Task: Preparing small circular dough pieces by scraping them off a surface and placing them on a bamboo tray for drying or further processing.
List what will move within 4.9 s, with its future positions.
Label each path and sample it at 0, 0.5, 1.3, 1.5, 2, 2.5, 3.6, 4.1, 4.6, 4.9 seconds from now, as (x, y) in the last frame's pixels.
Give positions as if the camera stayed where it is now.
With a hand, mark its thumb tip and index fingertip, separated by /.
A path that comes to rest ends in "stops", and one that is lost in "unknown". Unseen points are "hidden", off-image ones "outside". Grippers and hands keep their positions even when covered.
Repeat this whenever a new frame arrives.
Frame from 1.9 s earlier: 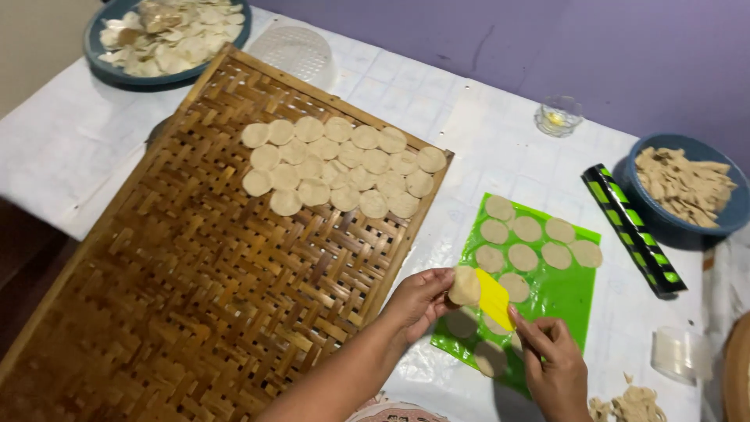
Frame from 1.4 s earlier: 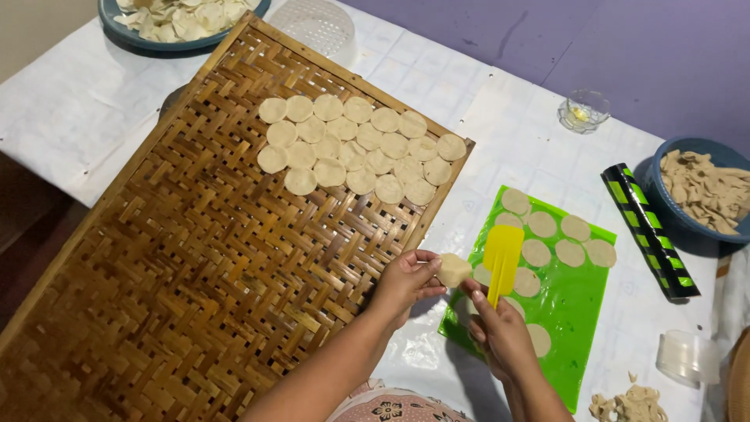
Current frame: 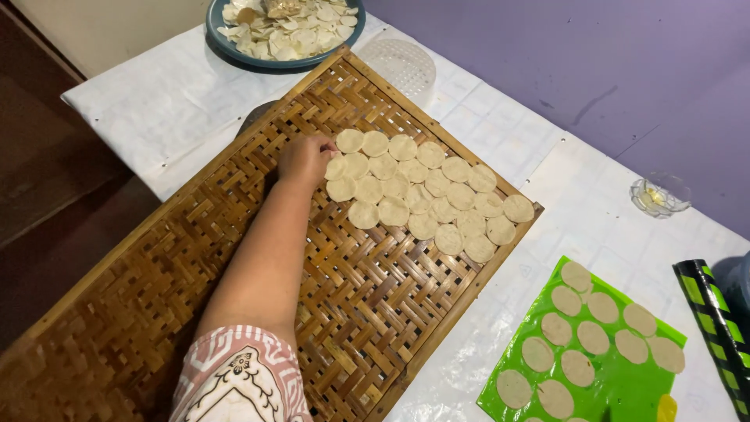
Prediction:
yellow plastic spatula: hidden outside (618, 417) (605, 403) (523, 382) (529, 387) (652, 397) (581, 363) (504, 347) (507, 358)
round dough disc: (578, 368) (578, 368) (589, 377) (579, 368) (470, 324) (359, 227) (343, 223) stops
round dough disc: (632, 346) (632, 346) (632, 346) (632, 346) (632, 346) (632, 346) (632, 346) (564, 325) (444, 278) (335, 213)
left hand: (331, 156)/(331, 154) (327, 146)/(323, 143) (486, 313)/(489, 283) (515, 359)/(521, 342) (470, 334)/(467, 329) (347, 233)/(349, 229) (427, 274)/(423, 252) (506, 327)/(516, 336) (436, 286)/(437, 281) (331, 217)/(335, 211)

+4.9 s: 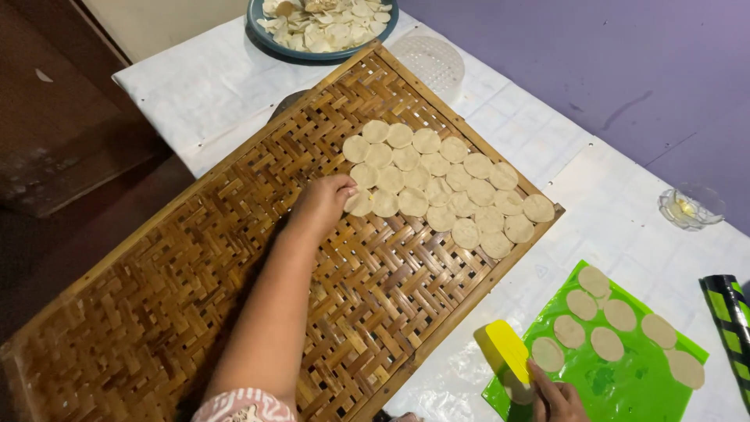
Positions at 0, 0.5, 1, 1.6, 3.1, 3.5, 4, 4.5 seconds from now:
yellow plastic spatula: (510, 349) (516, 361) (601, 383) (617, 371) (525, 358) (612, 370) (622, 349) (600, 326)
round dough disc: (353, 193) (343, 174) (334, 167) (338, 171) stops
round dough disc: (607, 343) (607, 343) (607, 343) (610, 341) (330, 145) stops
round dough disc: (620, 314) (620, 314) (620, 314) (620, 314) (620, 314) (620, 314) (620, 314) (592, 292)
left hand: (349, 194)/(352, 190) (338, 163)/(337, 161) (327, 157)/(324, 139) (463, 270)/(473, 250) (323, 151)/(321, 144) (323, 143)/(301, 125) (429, 240)/(421, 214) (483, 284)/(492, 290)
right hand: (539, 398)/(533, 370) (540, 405)/(541, 383) outside/(622, 414) (630, 417)/(632, 395) (551, 406)/(549, 381) (629, 419)/(631, 403) (646, 389)/(632, 371) (611, 367)/(614, 346)

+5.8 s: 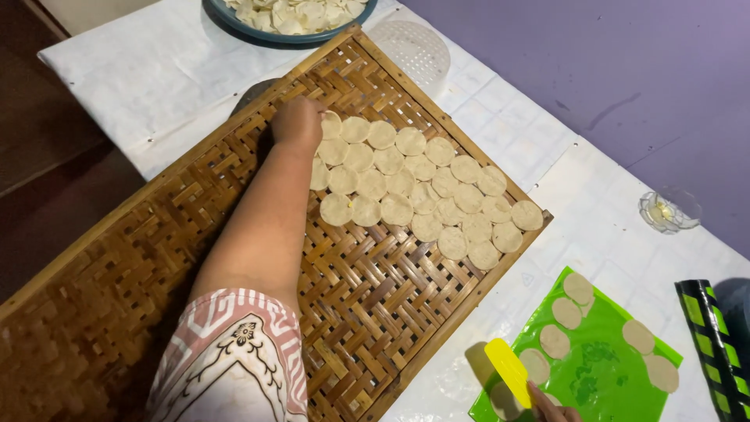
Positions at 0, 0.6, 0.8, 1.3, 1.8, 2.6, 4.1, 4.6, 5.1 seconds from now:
yellow plastic spatula: (509, 368) outside outside outside (527, 388) (513, 388) (538, 369) (495, 371) (508, 378)
round dough disc: (662, 373) (662, 373) (662, 373) (700, 399) (503, 363) (409, 250) stops
round dough disc: (639, 336) (639, 336) (639, 336) (639, 336) (639, 336) (639, 336) (511, 335) (416, 283) (374, 245)
left hand: (323, 115)/(326, 114) (366, 166)/(357, 128) (398, 212)/(396, 176) (511, 340)/(513, 312) (497, 351)/(499, 351) (402, 245)/(404, 239) (486, 315)/(506, 346) (419, 290)/(417, 283) (363, 243)/(366, 235)
right hand: (531, 413)/(533, 393) outside outside outside outside/(548, 409) outside/(537, 413) outside/(560, 389) (523, 420)/(517, 390) outside/(533, 402)

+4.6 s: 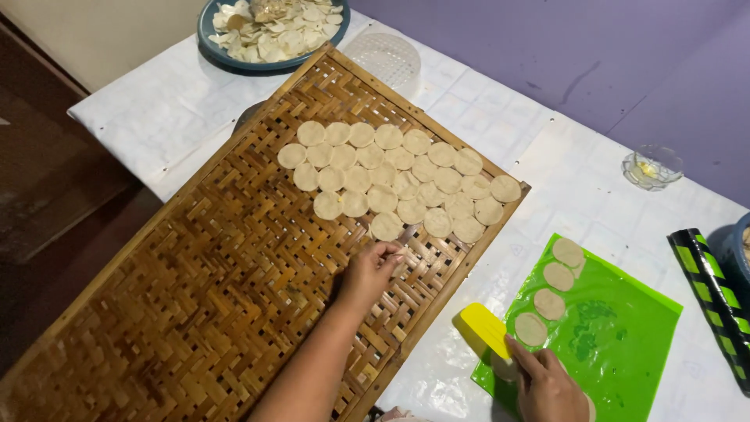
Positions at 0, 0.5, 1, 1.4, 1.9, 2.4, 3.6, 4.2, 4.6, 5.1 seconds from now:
yellow plastic spatula: (486, 328) (503, 335) (593, 311) (581, 297) (489, 311) (489, 312) (591, 276) (601, 312) (569, 288) (575, 271)
round dough disc: (397, 254) (355, 227) (349, 226) stops
round dough disc: (558, 277) (558, 277) (558, 277) (558, 277) (459, 291) (352, 248) (320, 226) stops
small dough scrap: (578, 268) (578, 268) (578, 268) (578, 268) (578, 268) (578, 268) (584, 255) (603, 286) stops
left hand: (398, 259)/(397, 254) (344, 226)/(346, 219) (329, 227)/(317, 206) (398, 256)/(395, 234) (453, 287)/(459, 286) (342, 248)/(350, 242) (317, 234)/(313, 219) (386, 279)/(390, 267) (388, 280)/(393, 268) (399, 281)/(404, 269)
right hand: (517, 369)/(510, 343) (536, 380)/(528, 353) (620, 352)/(612, 332) (599, 337)/(595, 315) (522, 355)/(512, 326) (522, 355)/(513, 327) (612, 310)/(602, 294) (632, 338)/(627, 334) (593, 317)/(588, 307) (589, 298)/(588, 286)

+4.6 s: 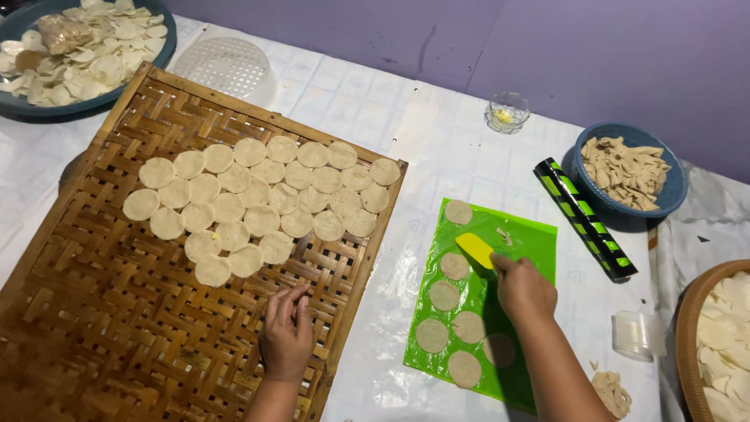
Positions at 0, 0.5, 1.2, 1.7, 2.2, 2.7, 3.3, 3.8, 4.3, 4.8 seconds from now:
yellow plastic spatula: (476, 249) (477, 230) (383, 288) (400, 294) (422, 291) (487, 284) (430, 292) (447, 268) (471, 294) (456, 295)
round dough disc: (458, 212) (459, 211) (348, 286) (207, 250) (177, 246) (171, 248) stops
round dough disc: (454, 266) (454, 266) (454, 266) (454, 266) (454, 266) (454, 266) (408, 265) (402, 265) (415, 269) hidden
left hand: (304, 302)/(306, 288) (314, 301)/(316, 286) (340, 292)/(341, 282) (202, 257)/(198, 249) (167, 254)/(161, 241) (152, 251)/(124, 241) (363, 290)/(379, 292) (390, 297)/(396, 288) (400, 272)/(403, 258) (411, 269)/(409, 260)
right hand: (500, 269)/(495, 260) (494, 252)/(491, 241) (427, 326)/(406, 299) (441, 314)/(423, 297) (462, 321)/(447, 301) (514, 315)/(506, 300) (465, 324)/(452, 302) (472, 301)/(467, 283) (498, 322)/(493, 307) (484, 326)/(481, 311)

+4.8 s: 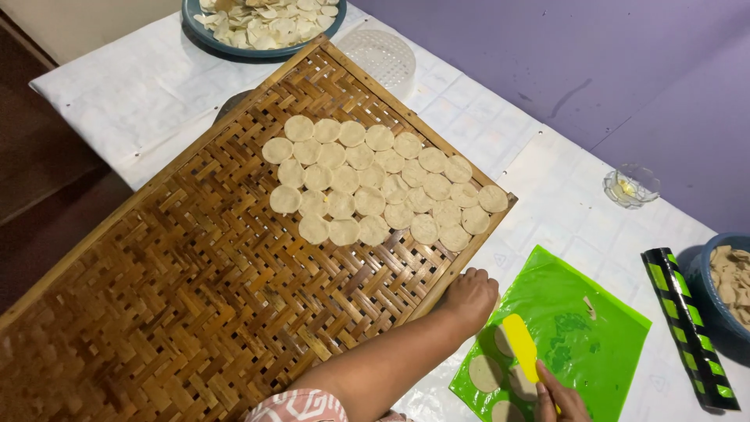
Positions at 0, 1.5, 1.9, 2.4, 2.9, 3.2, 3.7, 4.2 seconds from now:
yellow plastic spatula: (520, 345) (540, 363) (512, 358) (496, 352) (504, 355) (534, 358) (527, 390) (513, 394)
round dough disc: (505, 340) (505, 340) (494, 331) (447, 282) (408, 241) stops
left hand: (484, 300)/(486, 290) (462, 281)/(471, 274) (483, 307)/(487, 317) (444, 289)/(446, 282) (401, 237)/(403, 230) (398, 235)/(394, 210) (405, 230)/(400, 217) (460, 304)/(465, 294)
right hand: (540, 389)/(543, 372) (563, 409)/(563, 386) (536, 405)/(535, 377) (527, 403)/(520, 375) (535, 405)/(529, 376) (565, 415)/(561, 385) outside/(557, 415) outside/(535, 415)

